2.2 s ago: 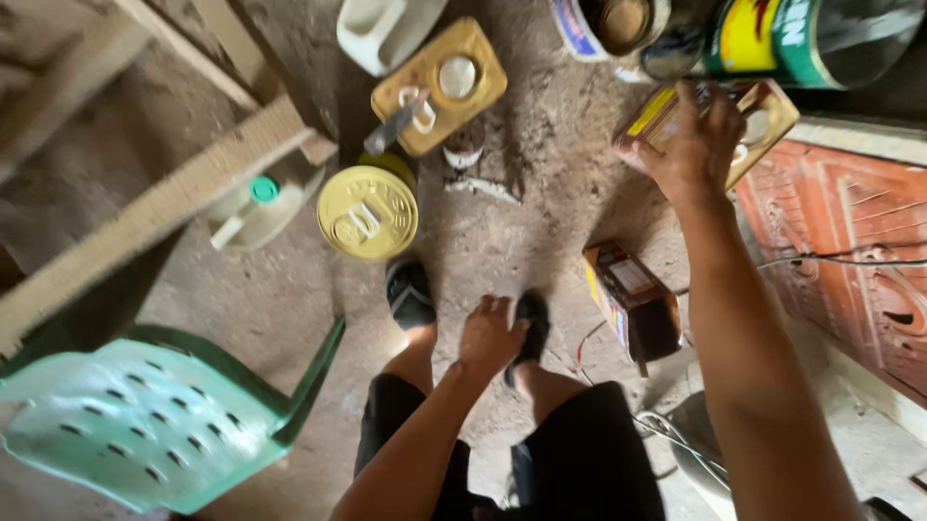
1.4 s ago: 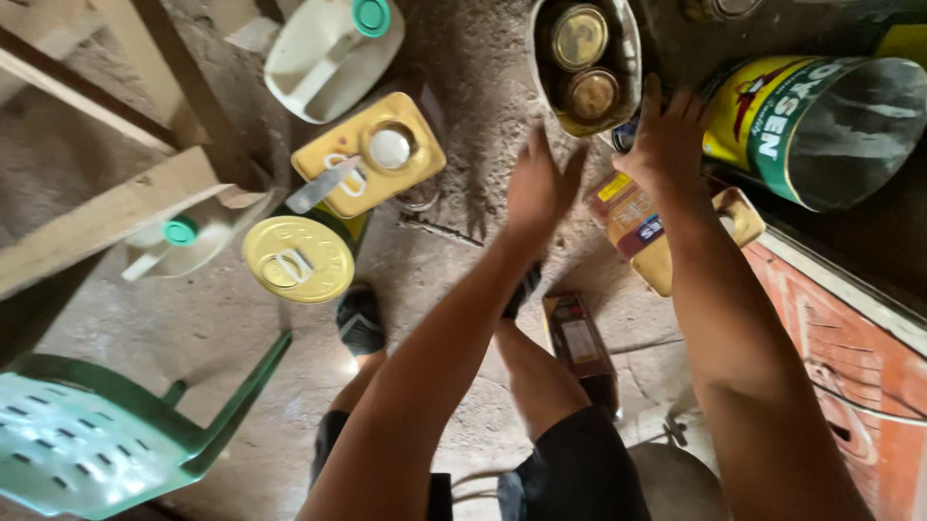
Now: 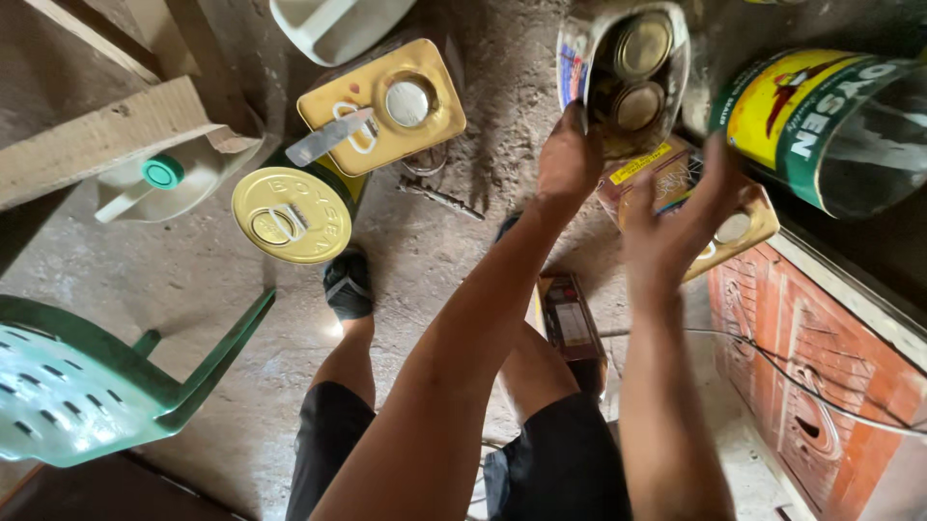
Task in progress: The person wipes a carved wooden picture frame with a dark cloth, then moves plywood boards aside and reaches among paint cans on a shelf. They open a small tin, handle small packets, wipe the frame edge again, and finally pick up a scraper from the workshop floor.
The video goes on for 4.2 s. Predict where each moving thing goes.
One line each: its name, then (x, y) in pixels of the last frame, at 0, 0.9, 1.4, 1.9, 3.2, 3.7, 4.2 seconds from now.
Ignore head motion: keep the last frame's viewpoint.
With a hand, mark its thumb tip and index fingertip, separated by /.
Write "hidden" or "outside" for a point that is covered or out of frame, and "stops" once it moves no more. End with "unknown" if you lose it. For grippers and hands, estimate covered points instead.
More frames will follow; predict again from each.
gold-topped rectangular tin with putty knife: (382, 107) (421, 96) (422, 41) outside stops
right hand: (652, 171)/(720, 136) (431, 93)/(322, 14) unknown

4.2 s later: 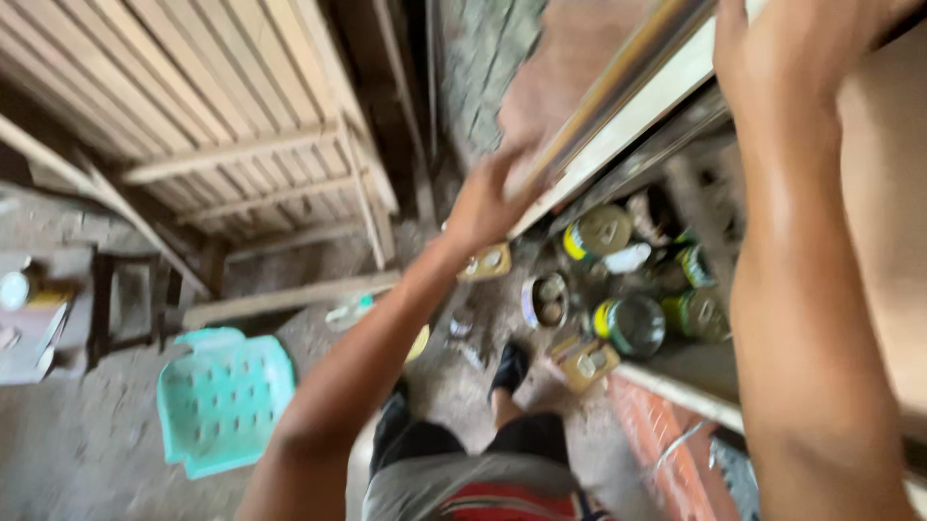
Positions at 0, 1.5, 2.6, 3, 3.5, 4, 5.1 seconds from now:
round paint can with gold lid: (416, 343) (408, 336) (461, 345) stops
cut-open rectangular tin of dark stain: (541, 471) (541, 471) (541, 471) (541, 471) (541, 471) (535, 474) (502, 400)
left hand: (544, 186)/(530, 146) (416, 335)/(412, 347) (457, 365)/(460, 356) (407, 465)/(416, 441) outside outside/(403, 513) (406, 467)/(420, 441)
right hand: (709, 61)/(762, 10) (453, 356)/(467, 333) (509, 372)/(528, 364) (424, 452)/(442, 435) outside (546, 494)/(545, 501) (487, 513)/(490, 513)

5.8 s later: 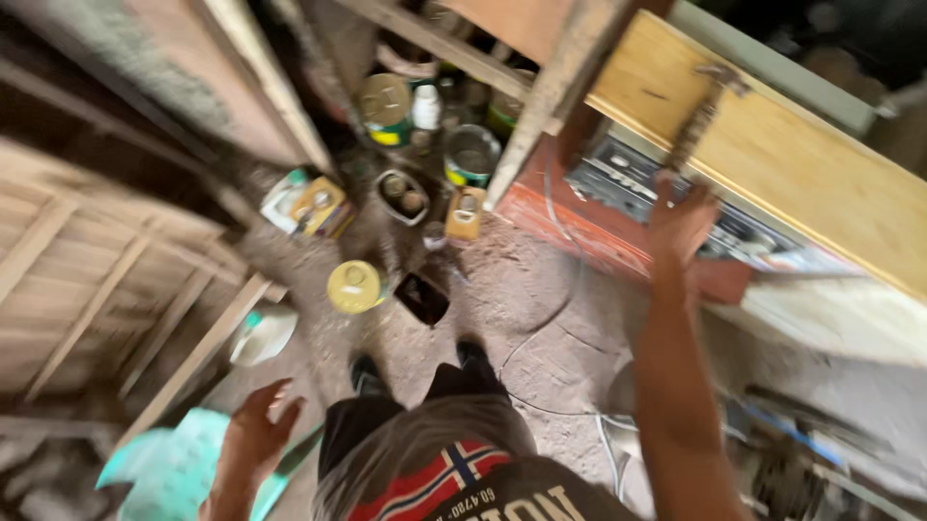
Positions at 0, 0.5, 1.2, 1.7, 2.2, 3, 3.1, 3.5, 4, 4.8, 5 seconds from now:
claw hammer with wooden handle: (697, 123) (529, 244) (321, 394) outside outside outside outside outside outside outside outside
left hand: (300, 402)/(287, 378) outside outside outside outside outside outside outside outside outside outside
right hand: (663, 181)/(686, 185) (563, 202)/(583, 196) (365, 438)/(363, 412) outside outside outside outside outside outside outside outside

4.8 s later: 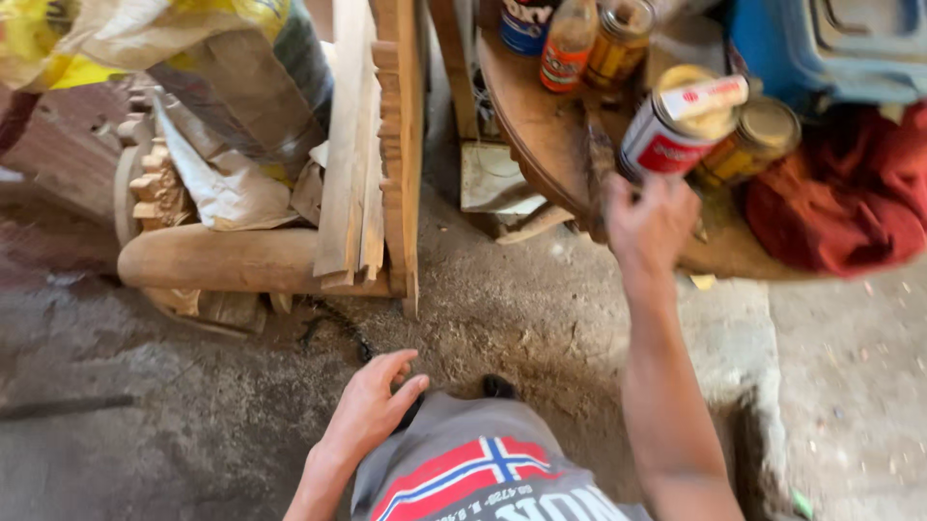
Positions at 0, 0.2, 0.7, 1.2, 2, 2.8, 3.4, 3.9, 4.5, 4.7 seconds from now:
dark-handled metal scraper: (688, 224) (649, 224) (572, 223) outside outside outside outside outside outside outside
left hand: (424, 380)/(411, 352) (421, 403)/(406, 378) (394, 397)/(371, 368) outside outside outside outside outside outside outside
right hand: (623, 184)/(648, 171) (643, 226)/(653, 203) (564, 242)/(565, 223) (282, 491)/(280, 487) outside outside outside outside outside outside

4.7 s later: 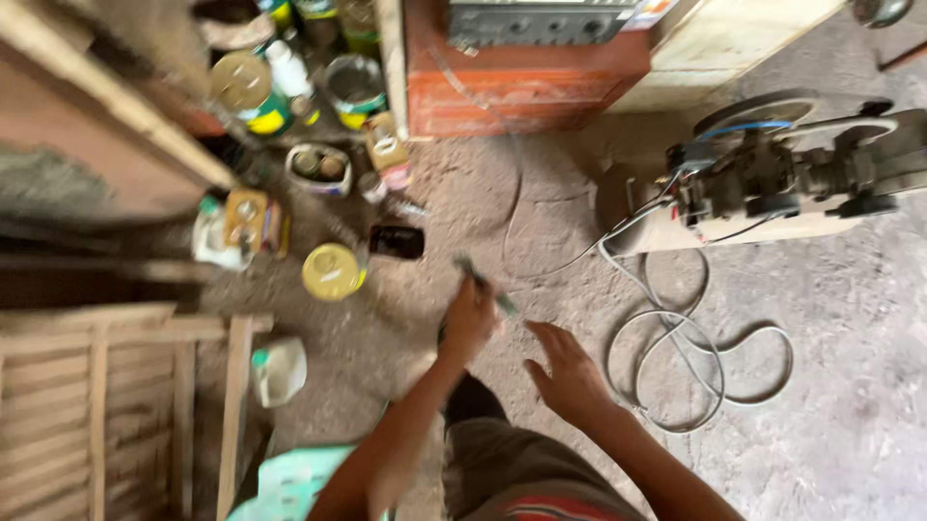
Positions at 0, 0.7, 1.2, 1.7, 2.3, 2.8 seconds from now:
dark-handled metal scraper: (482, 284) (477, 247) (470, 61) outside (622, 206) outside
left hand: (494, 288)/(485, 276) (492, 251)/(485, 260) (481, 84)/(467, 86) outside (581, 38)/(572, 39) outside
right hand: (533, 364)/(536, 325) (584, 416)/(590, 400) (616, 372)/(617, 359) (668, 267)/(673, 257) (712, 310)/(725, 306) outside

